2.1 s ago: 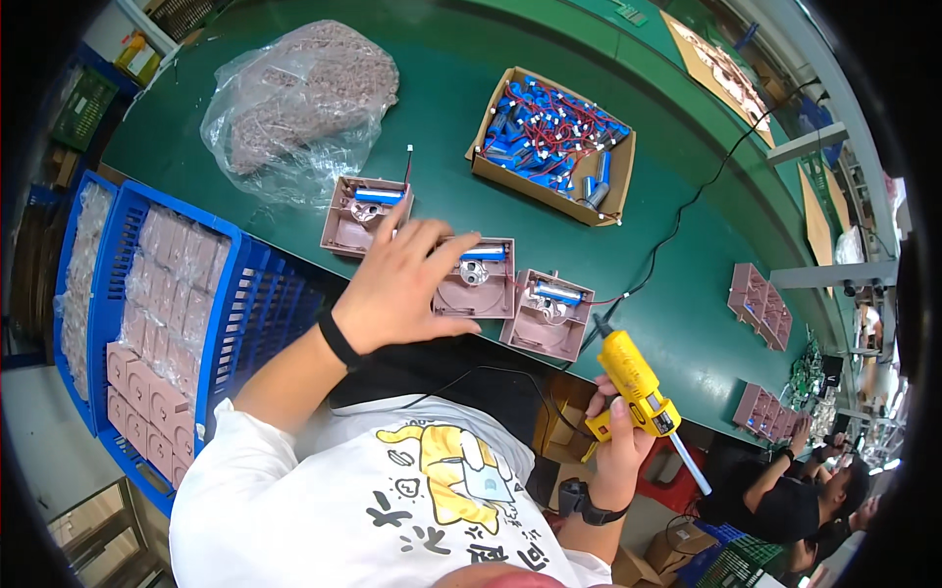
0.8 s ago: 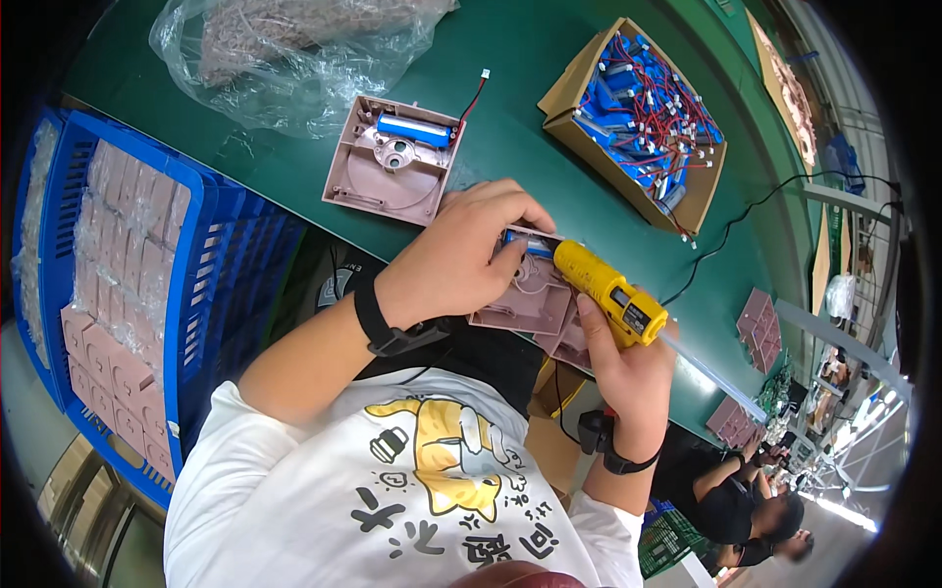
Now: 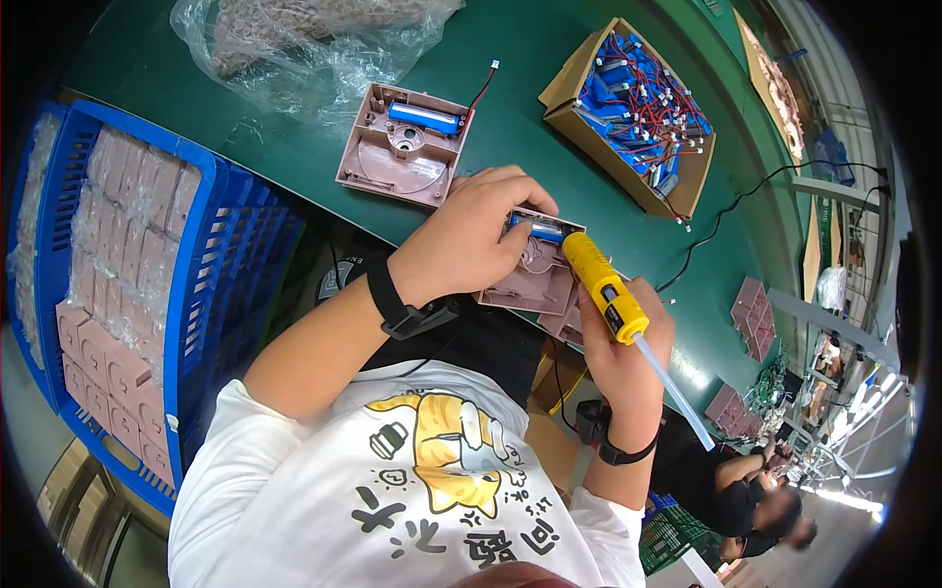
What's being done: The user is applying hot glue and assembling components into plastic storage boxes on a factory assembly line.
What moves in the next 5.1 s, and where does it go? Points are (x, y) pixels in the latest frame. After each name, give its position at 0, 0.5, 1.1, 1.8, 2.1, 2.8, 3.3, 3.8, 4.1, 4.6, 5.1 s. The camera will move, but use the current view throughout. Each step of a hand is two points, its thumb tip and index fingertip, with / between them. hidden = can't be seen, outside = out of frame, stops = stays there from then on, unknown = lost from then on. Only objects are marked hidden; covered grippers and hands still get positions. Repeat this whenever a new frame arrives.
yellow hot glue gun: (602, 285) (586, 280) (603, 297) (619, 298) (615, 296) (593, 270) (741, 437) (787, 540) (760, 338) (670, 272) (656, 275)
pink plastic box with battery: (531, 263) (529, 263) (534, 264) (532, 264) (532, 264) (530, 264) (549, 294) (622, 305) stops
pink plastic box with battery: (406, 144) (406, 144) (406, 144) (406, 144) (406, 144) (406, 144) (406, 144) (406, 144) (454, 200) (481, 241) (485, 244)
left hand: (524, 227)/(542, 212) (515, 229)/(543, 214) (522, 229)/(544, 212) (523, 230)/(543, 215) (522, 228)/(543, 212) (513, 229)/(544, 199) (508, 333)/(551, 241) (429, 214)/(431, 87) (436, 242)/(433, 131) (483, 214)/(480, 194) (491, 213)/(486, 190)
right hand: (586, 298)/(602, 297) (568, 293)/(583, 289) (586, 305)/(597, 297) (595, 311)/(606, 301) (590, 308)/(602, 298) (583, 292)/(598, 275) (737, 435)/(732, 405) (789, 584)/(821, 537) (748, 366)/(730, 323) (652, 293)/(633, 278) (638, 294)/(625, 279)

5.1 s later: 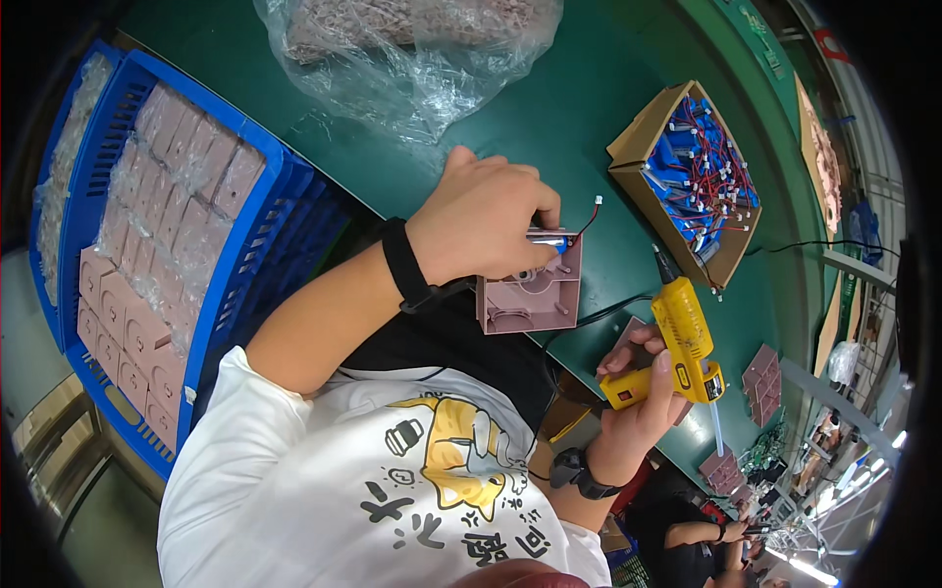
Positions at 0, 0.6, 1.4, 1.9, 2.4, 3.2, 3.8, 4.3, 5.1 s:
yellow hot glue gun: (681, 341) (667, 352) (636, 342) (603, 298) (621, 290) (598, 317) (611, 316) (626, 314) (633, 319)
left hand: (541, 254)/(540, 230) (534, 252)/(540, 226) (517, 250)/(542, 226) (503, 254)/(547, 230) (506, 256)/(549, 233) (507, 253)/(549, 234) (507, 251)/(549, 233) (511, 247)/(547, 229) (515, 243)/(549, 225)
right hand: (662, 356)/(652, 339) (643, 364)/(636, 348) (598, 357)/(609, 338) (579, 322)/(585, 304) (589, 308)/(604, 288) (579, 322)/(597, 319) (589, 322)/(605, 321) (592, 332)/(615, 311) (602, 328)/(620, 309)

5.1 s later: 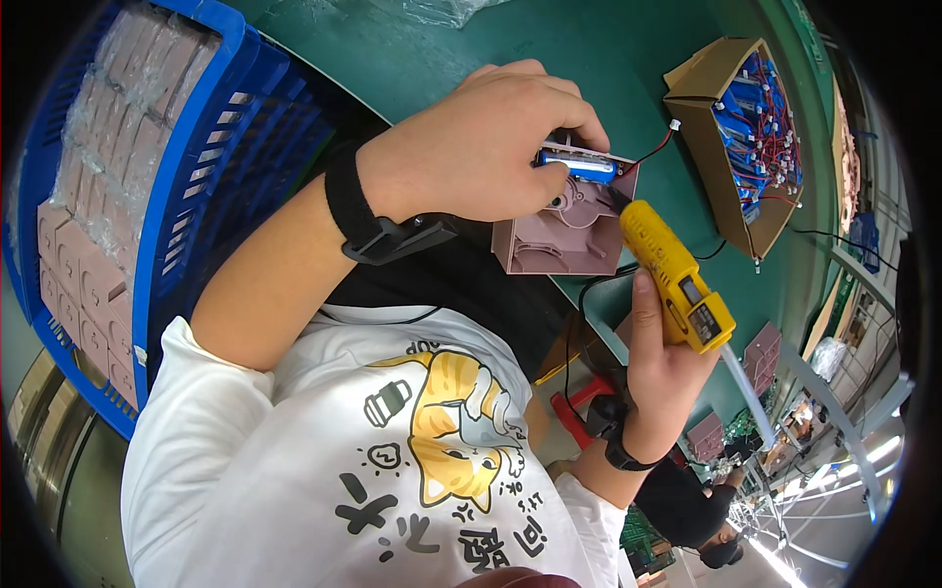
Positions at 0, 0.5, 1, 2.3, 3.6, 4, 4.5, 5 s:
yellow hot glue gun: (674, 275) (660, 269) (640, 245) (691, 384) (651, 355) (617, 213) (639, 194) (639, 194)
pink plastic box with battery: (704, 363) (704, 363) (704, 363) (704, 363) (704, 363) (704, 363) (702, 374) (676, 356)
pink plastic box with battery: (565, 213) (563, 213) (556, 211) (544, 194) (572, 204) (446, 85) (495, 143) (482, 148)
left hand: (548, 163)/(592, 147) (544, 165)/(592, 147) (529, 150)/(587, 144) (556, 167)/(572, 149) (529, 239)/(623, 143) (422, 175)/outside (447, 211)/(523, 56) (441, 215)/(503, 63)
right hand: (639, 280)/(659, 261) (627, 270)/(654, 261) (608, 259)/(630, 250) (674, 388)/(673, 356) (629, 363)/(625, 328) (594, 205)/(589, 174) (680, 385)/(684, 376) (662, 346)/(663, 336)

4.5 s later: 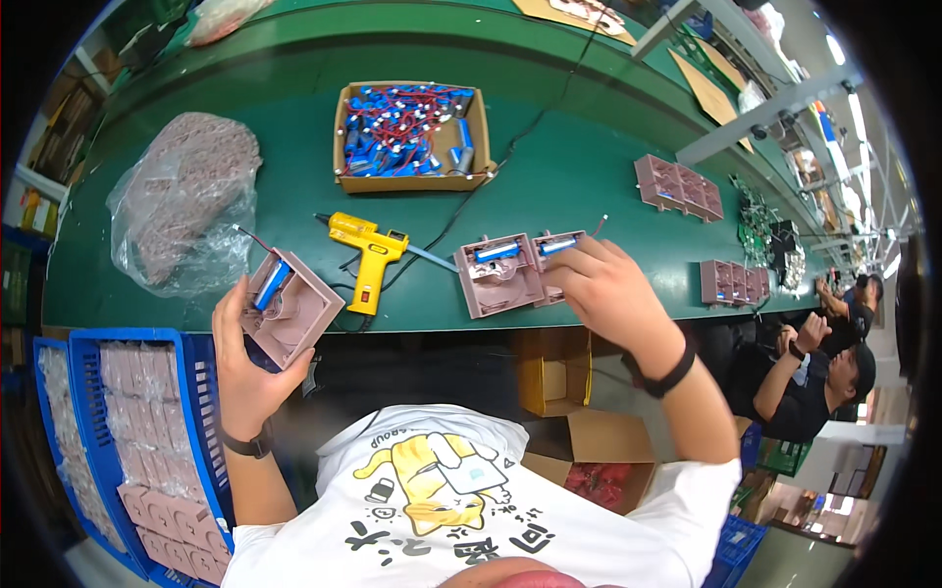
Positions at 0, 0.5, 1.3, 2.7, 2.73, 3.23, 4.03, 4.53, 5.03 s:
pink plastic box with battery: (497, 275) (492, 273) (658, 280) (685, 273) stops
pink plastic box with battery: (561, 265) (540, 279) (681, 243) (710, 278) stops
pink plastic box with battery: (289, 307) (295, 313) (288, 287) (535, 310) (547, 293) (589, 259) (609, 180) (645, 174) (668, 185)
left hand: (300, 351)/(244, 278) (306, 355)/(251, 281) (297, 335)/(248, 255) (478, 379)/(472, 271) (481, 368)/(470, 265) (488, 351)/(493, 286) (483, 343)/(496, 288) (483, 339)/(496, 289) (530, 361)/(533, 326)
right hand: (566, 290)/(554, 283) (536, 285)/(528, 280) (678, 261)/(684, 263) (535, 360)/(584, 279) (547, 341)/(600, 275) (566, 306)/(639, 279) (598, 203)/(635, 184) (631, 184)/(667, 185) (619, 179)/(632, 177)

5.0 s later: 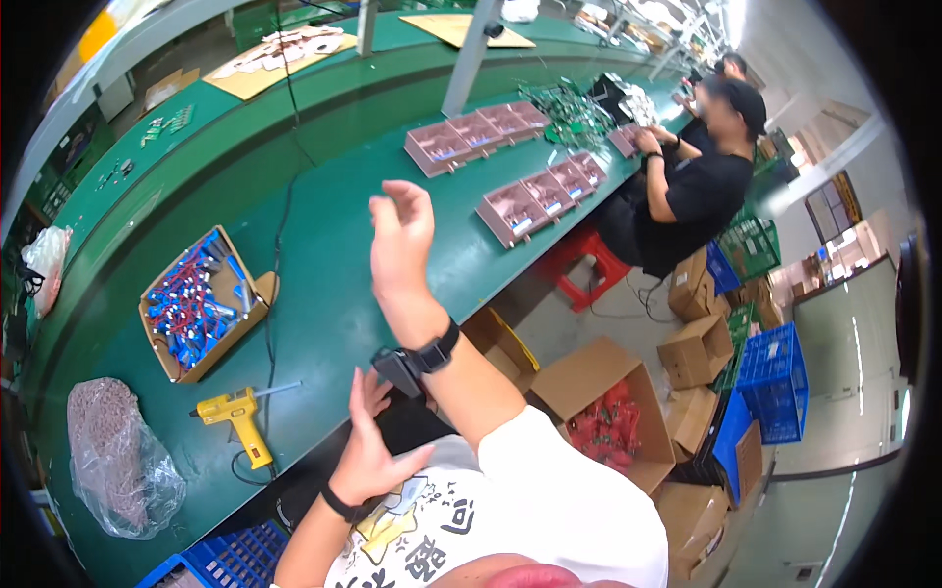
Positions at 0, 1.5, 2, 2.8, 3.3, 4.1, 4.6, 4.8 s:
left hand: (409, 413)/(388, 384) (253, 537)/(258, 534) unknown
right hand: (367, 204)/(380, 189) (350, 340)/(356, 336) (369, 319)/(387, 327) (334, 310)/(366, 316) (319, 324)/(349, 327) (328, 325)/(359, 324) (326, 331)/(357, 330) (325, 330)/(356, 334)

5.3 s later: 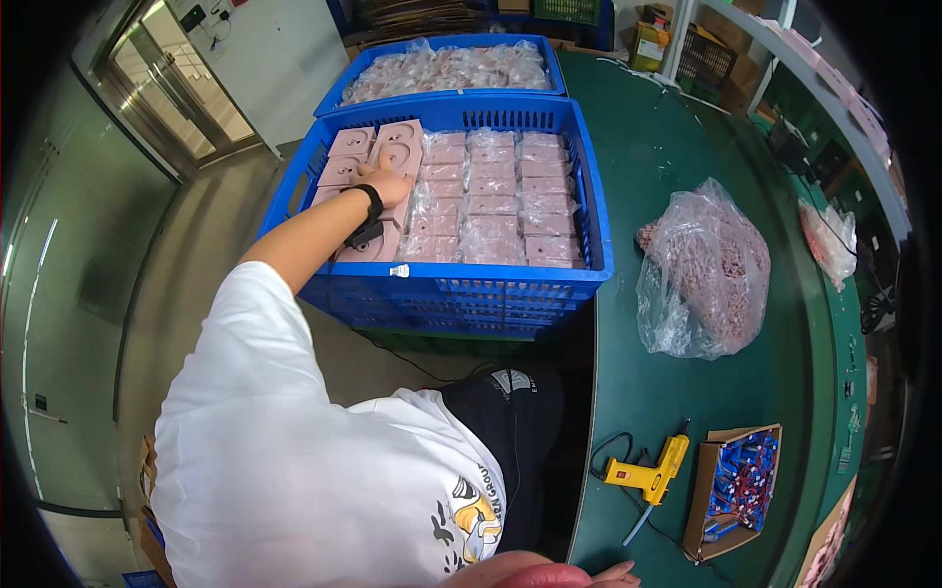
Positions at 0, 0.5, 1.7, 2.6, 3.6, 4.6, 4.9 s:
yellow hot glue gun: (655, 472) (655, 472) (676, 445) outside outside outside hidden
pair of empty pink plastic boxes: (391, 173) (416, 117) (585, 333) (581, 387) (630, 437) (659, 441) (651, 428)
left hand: (415, 180)/(378, 148) (405, 90)/(430, 100) (552, 284)/(604, 313) (556, 341)/(592, 379) (613, 427)/(642, 435) (540, 282)/(552, 268) (403, 225)/(372, 211)
right hand: (629, 562)/(608, 581) (626, 564)/(606, 579) (636, 435)/(624, 466) outside (589, 471)/(655, 449) (630, 466)/(656, 449) (661, 486)/(684, 477)

